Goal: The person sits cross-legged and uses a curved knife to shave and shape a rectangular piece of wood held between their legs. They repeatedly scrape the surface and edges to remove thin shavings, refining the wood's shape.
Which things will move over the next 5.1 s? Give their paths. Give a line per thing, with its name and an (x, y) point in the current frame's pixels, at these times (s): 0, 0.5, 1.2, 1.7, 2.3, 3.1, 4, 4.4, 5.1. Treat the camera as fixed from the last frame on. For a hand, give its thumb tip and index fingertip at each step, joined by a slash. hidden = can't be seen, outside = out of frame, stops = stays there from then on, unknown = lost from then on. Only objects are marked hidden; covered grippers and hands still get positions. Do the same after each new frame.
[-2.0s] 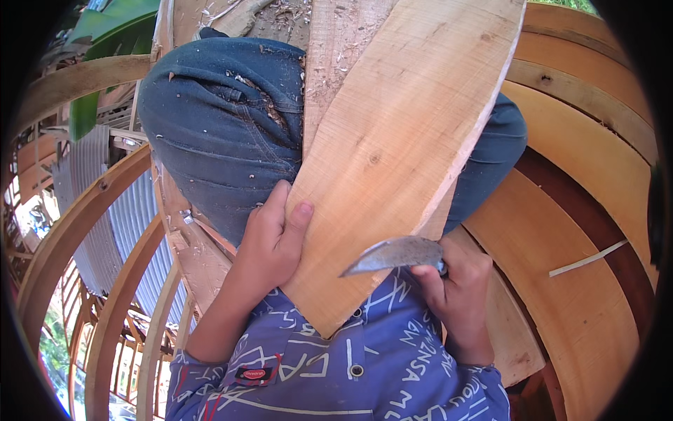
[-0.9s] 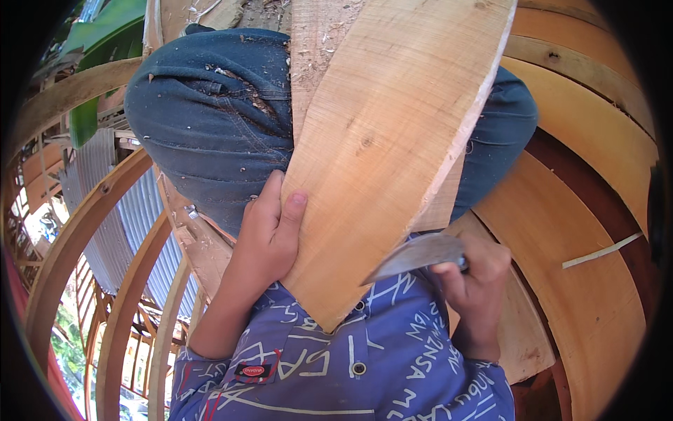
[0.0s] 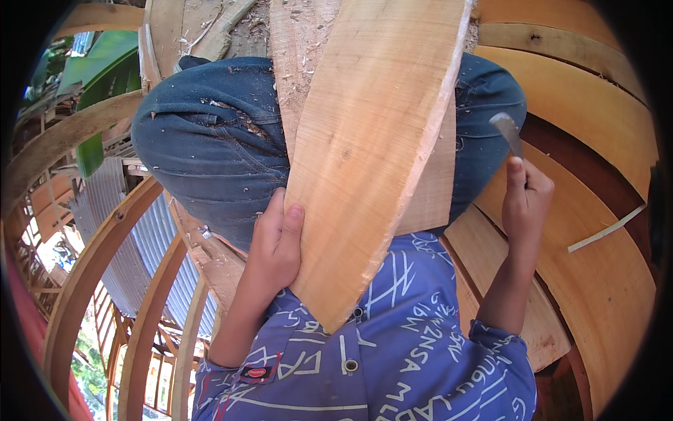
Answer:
curved wooden plank: (373, 137) (343, 116) (320, 96) (308, 89) (320, 84) (334, 95) (346, 84) (371, 88) (336, 69)
curved knife: (512, 140) (458, 153) (377, 225) (367, 206) (418, 163) (395, 181) (402, 138) (488, 65) (456, 93)
left hand: (296, 201)/(306, 195) (287, 197)/(304, 185) (276, 191)/(295, 187) (269, 194)/(291, 187) (272, 194)/(294, 189) (284, 196)/(300, 185) (287, 191)/(305, 183) (298, 189)/(312, 180) (259, 232)/(229, 231)
right hand: (499, 154)/(504, 174) (460, 174)/(473, 184) (388, 244)/(417, 224) (371, 229)/(417, 206) (428, 183)/(450, 187) (404, 204)/(450, 197) (393, 158)/(439, 146) (488, 78)/(487, 103) (448, 112)/(442, 129)

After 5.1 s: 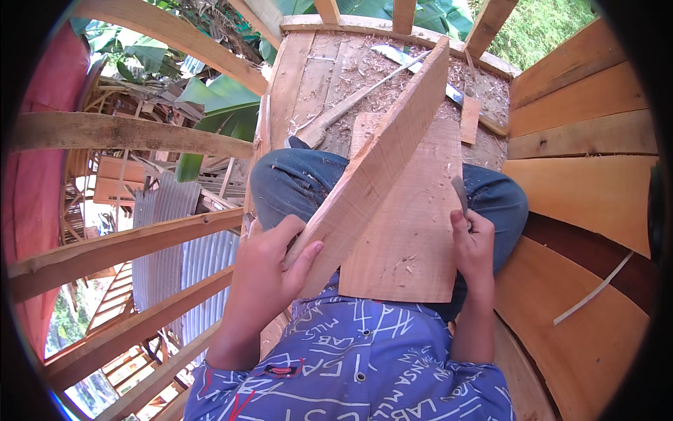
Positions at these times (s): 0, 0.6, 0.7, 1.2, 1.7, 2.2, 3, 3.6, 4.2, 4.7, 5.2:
curved wooden plank: (376, 174) (390, 172) (387, 163) (397, 177) (393, 174) (393, 174) (387, 174) stops
curved knife: (461, 197) (378, 218) (410, 184) (386, 221) (363, 257) (381, 221) (376, 211) (358, 217) (353, 255) (354, 252) (352, 238)
left hand: (316, 246)/(300, 241) (347, 293)/(337, 255) (346, 296)/(336, 254) (356, 324)/(357, 257) (338, 319)/(352, 258) (340, 316)/(348, 260) (333, 312)/(344, 253) (333, 309)/(342, 247) (328, 310)/(341, 248) (330, 307)/(341, 245) (326, 303)/(338, 245)
right hand: (451, 209)/(452, 225) (392, 226)/(413, 237) (412, 206)/(429, 221) (408, 256)/(414, 242) (384, 264)/(390, 245) (401, 232)/(410, 215) (390, 229)/(401, 217) (379, 233)/(392, 225) (378, 252)/(389, 244) (388, 235)/(399, 228) (379, 239)/(389, 229)

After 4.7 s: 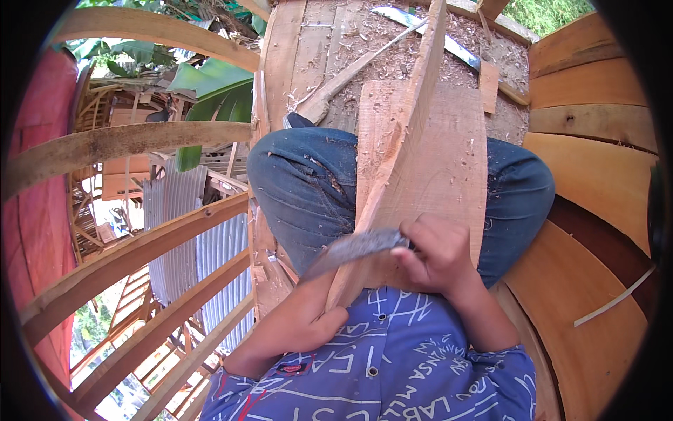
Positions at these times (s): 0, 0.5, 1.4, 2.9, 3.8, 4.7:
curved wooden plank: (400, 153) (398, 153) (399, 150) (394, 150) (375, 158) (392, 172)
curved knife: (366, 244) (363, 230) (370, 222) (461, 108) (466, 52) (479, 65)
left hand: (342, 310)/(351, 238) (338, 305)/(348, 237) (340, 305)/(353, 239) (340, 310)/(348, 240) (320, 285)/(334, 225) (333, 303)/(336, 248)
right hand: (405, 224)/(417, 215) (395, 230)/(405, 217) (402, 235)/(411, 225) (461, 150)/(460, 160) (476, 77)/(477, 98) (486, 87)/(491, 104)

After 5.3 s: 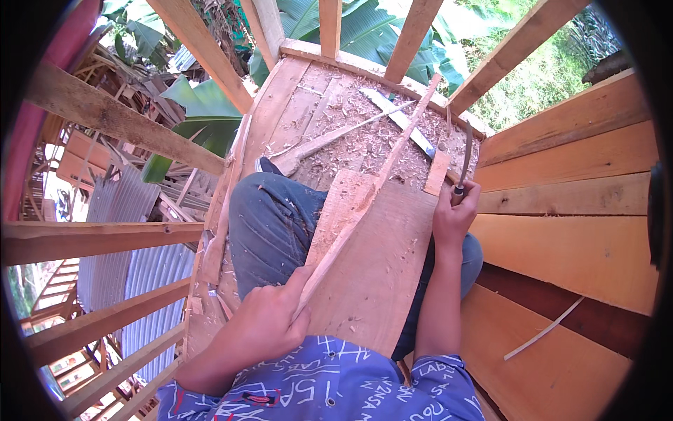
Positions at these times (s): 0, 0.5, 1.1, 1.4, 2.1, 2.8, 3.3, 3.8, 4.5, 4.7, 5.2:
curved wooden plank: (368, 200) (365, 190) (385, 194) (369, 197) (370, 195) (368, 199) (367, 200) (374, 198) stops
curved knife: (465, 168) (406, 190) (379, 206) (387, 203) (432, 182) (387, 201) (385, 203) (419, 186) (424, 187) (392, 204) (420, 193)
left hand: (307, 311)/(309, 270) (300, 301)/(305, 261) (300, 305)/(311, 261) (295, 300)/(303, 262) (300, 293)/(306, 260) (299, 290)/(313, 253) (298, 289)/(312, 254) (296, 291)/(306, 258) (303, 293)/(312, 258) stops
right hand: (448, 190)/(457, 185) (410, 226)/(405, 214) (402, 238)/(408, 216) (402, 242)/(405, 224) (408, 238)/(411, 218) (399, 244)/(404, 223) (402, 241)/(407, 216) (411, 236)/(416, 213) (400, 250)/(404, 229) (396, 250)/(400, 230) (409, 241)/(417, 218)

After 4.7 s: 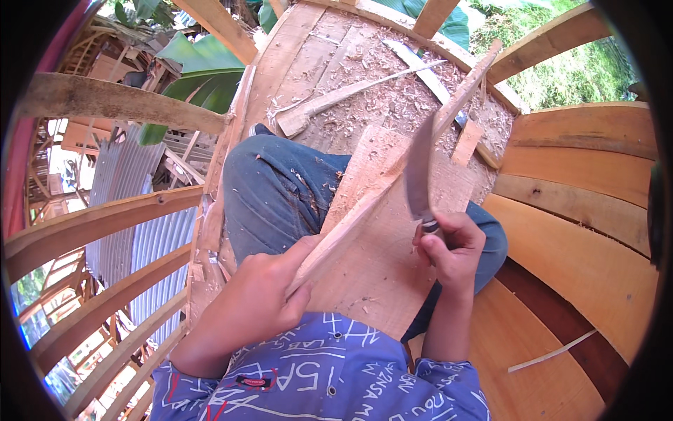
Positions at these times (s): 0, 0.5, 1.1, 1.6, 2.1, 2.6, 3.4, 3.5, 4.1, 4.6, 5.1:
curved wooden plank: (397, 174) (397, 171) (423, 184) (425, 183) (409, 178) (407, 182) (397, 181) (397, 176) (388, 174) (377, 185) (384, 189)
curved knife: (419, 184) (455, 176) (430, 265) (445, 206) (404, 226) (436, 215) (418, 194) (410, 206) (406, 185) (376, 226) (411, 182)
left hand: (306, 290)/(321, 244) (307, 289)/(317, 246) (336, 313)/(347, 248) (333, 317)/(346, 249) (329, 317)/(341, 243) (325, 314)/(339, 243) (323, 314)/(337, 239) (322, 313)/(334, 238) (326, 315)/(333, 239) (325, 314)/(325, 249) (328, 313)/(331, 241)
right hand: (417, 239)/(425, 217) (435, 233)/(447, 206) (414, 271)/(417, 269) (431, 224)/(438, 244) (399, 234)/(427, 247) (424, 227)/(439, 244) (411, 211)/(433, 225) (399, 224)/(424, 235) (399, 197)/(432, 215) (373, 240)/(418, 241) (405, 200)/(430, 222)

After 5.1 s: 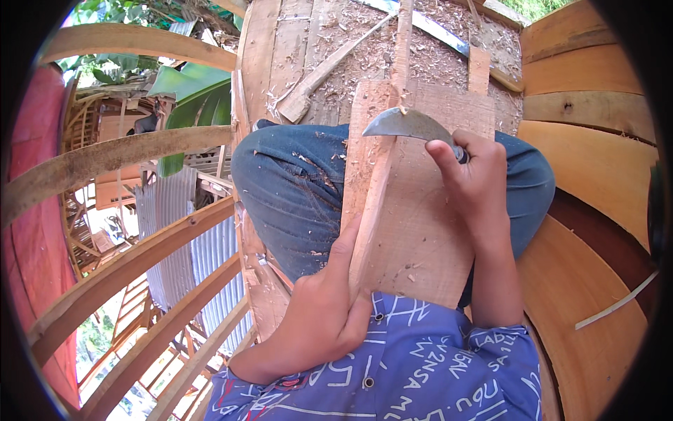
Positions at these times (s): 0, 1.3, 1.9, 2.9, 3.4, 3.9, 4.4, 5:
curved wooden plank: (389, 142) (373, 135) (373, 130) (369, 128) (370, 127) (383, 134) (385, 135) (379, 131)
curved knife: (421, 126) (383, 131) (377, 162) (378, 143) (368, 163) (391, 111) (395, 110) (401, 96)
left hand: (363, 293)/(348, 214) (342, 283)/(334, 220) (351, 281)/(336, 223) (355, 283)/(339, 222) (358, 285)/(341, 222) (362, 290)/(346, 227) (364, 292)/(346, 231) (359, 283)/(341, 223)
right hand: (416, 148)/(458, 167) (378, 151)/(433, 140) (387, 172)/(429, 169) (392, 164)/(432, 163) (402, 149)/(431, 157) (403, 140)/(433, 152) (409, 134)/(432, 150) (416, 120)/(443, 140)

